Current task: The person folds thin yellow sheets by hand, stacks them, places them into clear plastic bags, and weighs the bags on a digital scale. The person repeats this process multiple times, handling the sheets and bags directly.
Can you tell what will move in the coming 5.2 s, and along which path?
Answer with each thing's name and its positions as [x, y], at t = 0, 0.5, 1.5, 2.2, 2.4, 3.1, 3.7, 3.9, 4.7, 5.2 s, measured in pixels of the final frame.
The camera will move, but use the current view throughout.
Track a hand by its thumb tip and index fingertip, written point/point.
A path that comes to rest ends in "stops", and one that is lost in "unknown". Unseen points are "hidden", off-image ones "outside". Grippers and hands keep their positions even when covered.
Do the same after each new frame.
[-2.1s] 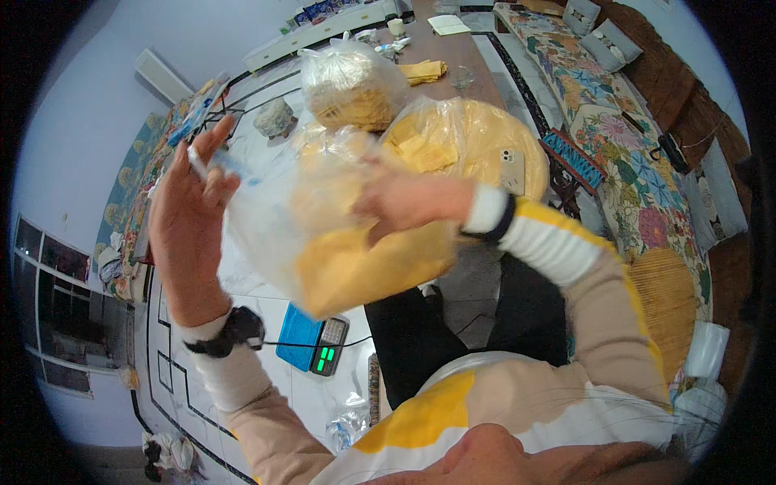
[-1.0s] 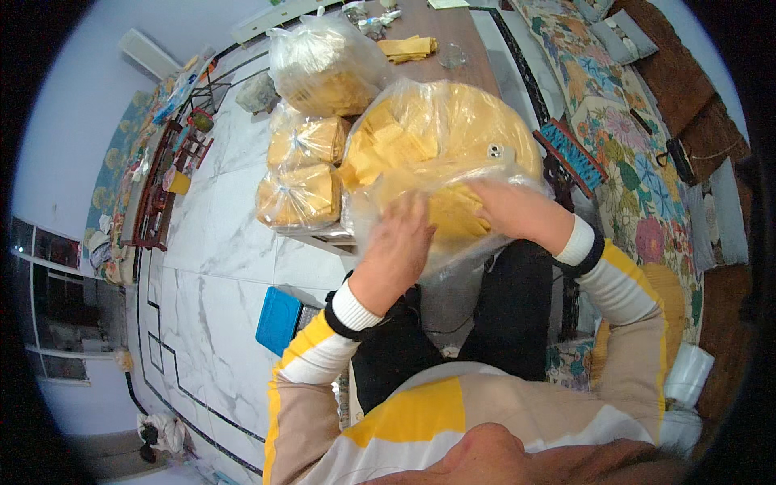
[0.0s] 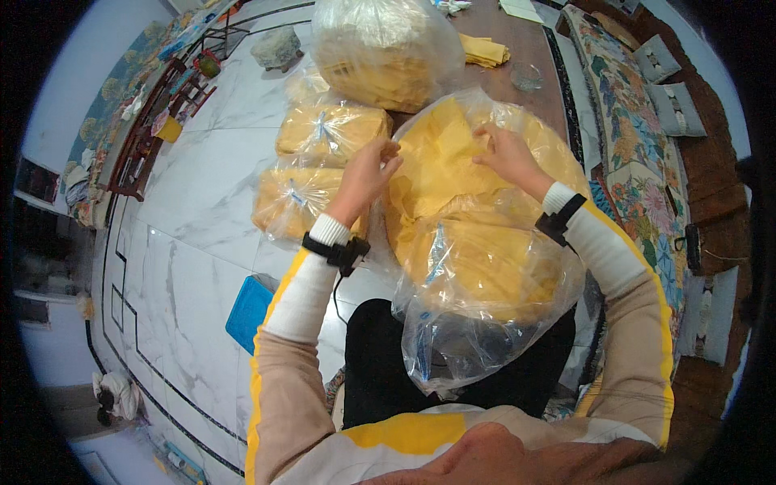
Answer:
thin yellow sheet piece: [439, 152] [477, 135] [477, 130] [600, 157] [591, 198] [594, 313] [557, 346] [527, 306] [372, 178] [363, 206]
left hand: [402, 158]/[395, 149] [464, 102]/[457, 116] [460, 89]/[461, 106] [567, 130]/[564, 124] [593, 158]/[581, 148] [609, 256]/[608, 260] [573, 332]/[571, 282] [545, 277]/[531, 245] [347, 167]/[346, 157] [333, 195]/[333, 182]
right hand: [475, 160]/[484, 141] [516, 135]/[517, 125] [511, 158]/[516, 145] [615, 126]/[617, 95] [589, 167]/[588, 121] [616, 320]/[635, 264] [599, 327]/[593, 291] [557, 326]/[559, 290] [475, 265]/[487, 256] [482, 317]/[473, 295]

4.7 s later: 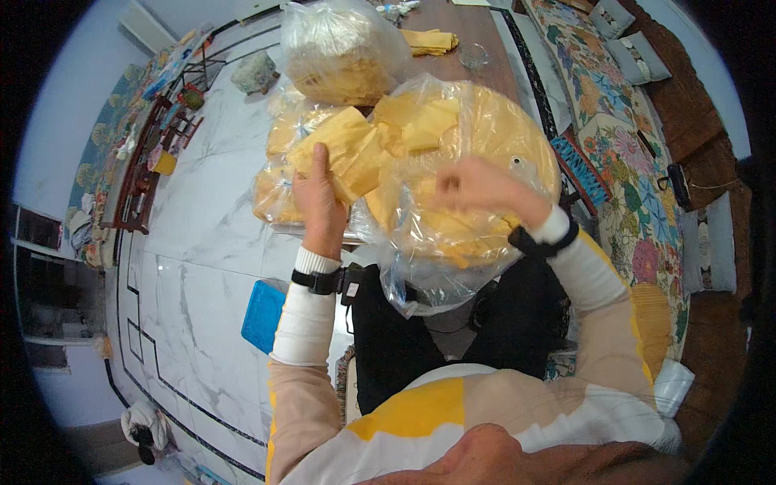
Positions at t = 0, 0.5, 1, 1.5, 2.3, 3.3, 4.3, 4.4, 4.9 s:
clear plastic bag of folded yellow sheets: [451, 236] [460, 222] [457, 229] [474, 224] stops
thin yellow sheet piece: [342, 153] [340, 180] [330, 195] [367, 207] [411, 263] [453, 310] [463, 321] [464, 321] [451, 309]
left hand: [320, 145]/[319, 141] [314, 172]/[314, 165] [304, 189]/[306, 179] [350, 198]/[349, 182] [399, 262]/[391, 235] [447, 312]/[442, 283] [460, 319]/[459, 291] [461, 318]/[458, 293] [446, 309]/[443, 292]
right hand: [436, 206]/[449, 201] [459, 259]/[446, 239] [492, 154]/[485, 155] [403, 203]/[409, 202] [458, 249]/[451, 237] [502, 306]/[497, 297] [508, 326]/[480, 304] [492, 326]/[480, 311] [490, 318]/[494, 299]

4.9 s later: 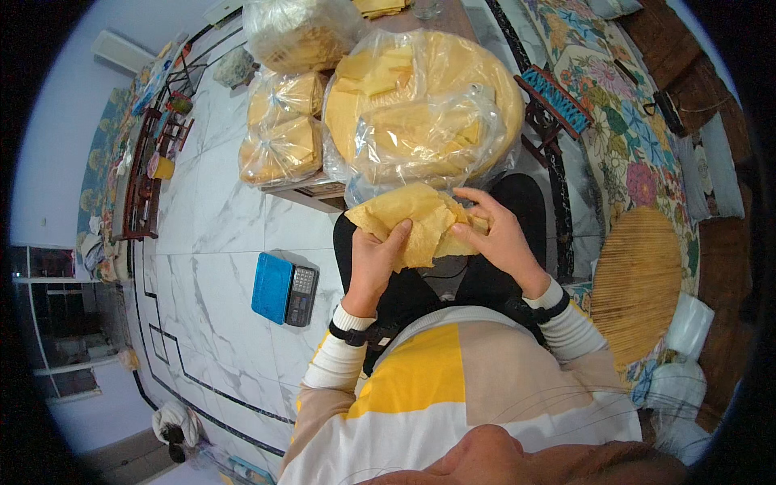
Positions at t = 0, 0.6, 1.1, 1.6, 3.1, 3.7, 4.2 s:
thin yellow sheet piece: [415, 222] [410, 227] [403, 227] [391, 233] [404, 240] [426, 140] [473, 126]
left hand: [409, 221]/[406, 208] [408, 221]/[411, 213] [393, 217]/[399, 212] [364, 220]/[372, 215] [390, 248]/[384, 245] [401, 190]/[401, 168] [424, 157]/[425, 135]
right hand: [456, 226]/[459, 209] [440, 227]/[452, 216] [430, 229]/[427, 221] [422, 258]/[422, 265] [457, 219]/[439, 219] [446, 145]/[445, 138] [477, 124]/[485, 118]

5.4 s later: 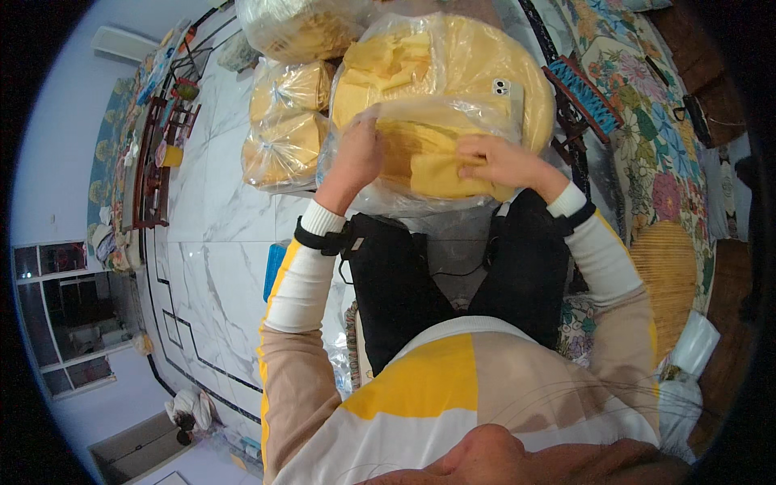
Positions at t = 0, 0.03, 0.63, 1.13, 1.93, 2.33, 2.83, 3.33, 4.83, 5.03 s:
clear plastic bag of folded yellow sheets: [430, 145] [430, 144] [440, 169] [443, 172] [439, 166] [441, 168] [443, 174] [445, 165] stops
thin yellow sheet piece: [451, 175] [453, 184] [466, 252] [466, 252] [440, 219] [428, 208] [428, 219] [440, 223] [434, 183] [432, 181]
left hand: [375, 133]/[378, 107] [377, 131]/[380, 107] [418, 223]/[417, 183] [421, 227]/[422, 215] [397, 135]/[391, 137] [399, 151]/[392, 152] [396, 140]/[398, 147] [427, 184]/[424, 173] [398, 191]/[394, 164] [393, 190]/[392, 164]
right hand: [464, 170]/[463, 160] [466, 179]/[464, 170] [482, 229]/[480, 225] [501, 249]/[499, 248] [457, 222]/[454, 212] [460, 228]/[446, 220] [464, 233]/[448, 221] [460, 241]/[459, 230] [431, 159]/[424, 144] [424, 159]/[420, 149]

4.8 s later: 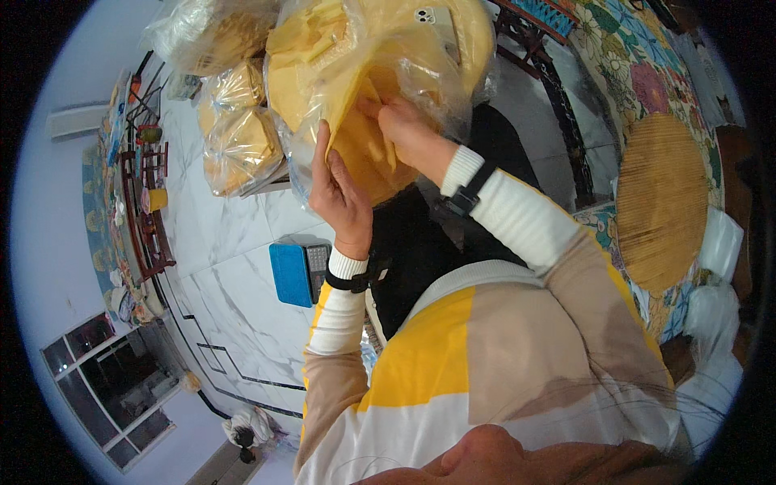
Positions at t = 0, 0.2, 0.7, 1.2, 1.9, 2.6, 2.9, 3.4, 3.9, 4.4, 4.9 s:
clear plastic bag of folded yellow sheets: [382, 109] [380, 108] [381, 107] [381, 106] [390, 122] [384, 115] [388, 112] [381, 118] [358, 119] [355, 116] [350, 116]
left hand: [331, 151]/[320, 126] [325, 152]/[319, 127] [341, 154]/[335, 127] [378, 167]/[376, 136] [346, 154]/[363, 137] [350, 155]/[344, 141] [330, 139]/[320, 137] [292, 171]/[304, 173] [231, 170]/[254, 156] [236, 240]/[257, 161] [201, 245]/[233, 156]
right hand: [371, 109]/[361, 97] [366, 112]/[362, 104] [353, 121]/[349, 106] [365, 127]/[356, 102] [415, 171]/[390, 157] [391, 140]/[377, 121] [376, 163]/[350, 142] [417, 179]/[367, 150] [358, 107]/[360, 89] [379, 169]/[364, 136] [363, 115]/[357, 107]

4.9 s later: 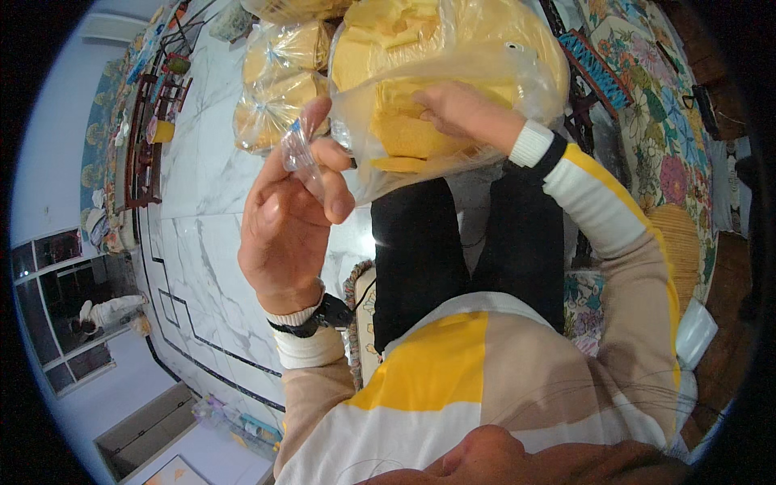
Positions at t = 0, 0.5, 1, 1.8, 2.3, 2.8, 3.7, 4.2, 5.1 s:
clear plastic bag of folded yellow sheets: [436, 121] [439, 120] [429, 112] [454, 113] [429, 107] [447, 111] [229, 254] [257, 260] [263, 261]
left hand: [271, 206]/[315, 114] [259, 211]/[315, 108] [267, 196]/[311, 93] [284, 196]/[323, 85] [306, 172]/[337, 72] [260, 102]/[308, 54] [65, 253]/[85, 209] [224, 254]/[231, 258] [206, 317]/[200, 330]
right hand: [428, 121]/[425, 111] [417, 130]/[428, 81] [429, 129]/[432, 81] [440, 125]/[426, 105] [415, 116]/[400, 100] [574, 137]/[577, 119] [623, 136]/[616, 129] [619, 190]/[613, 187] [548, 167]/[539, 156]

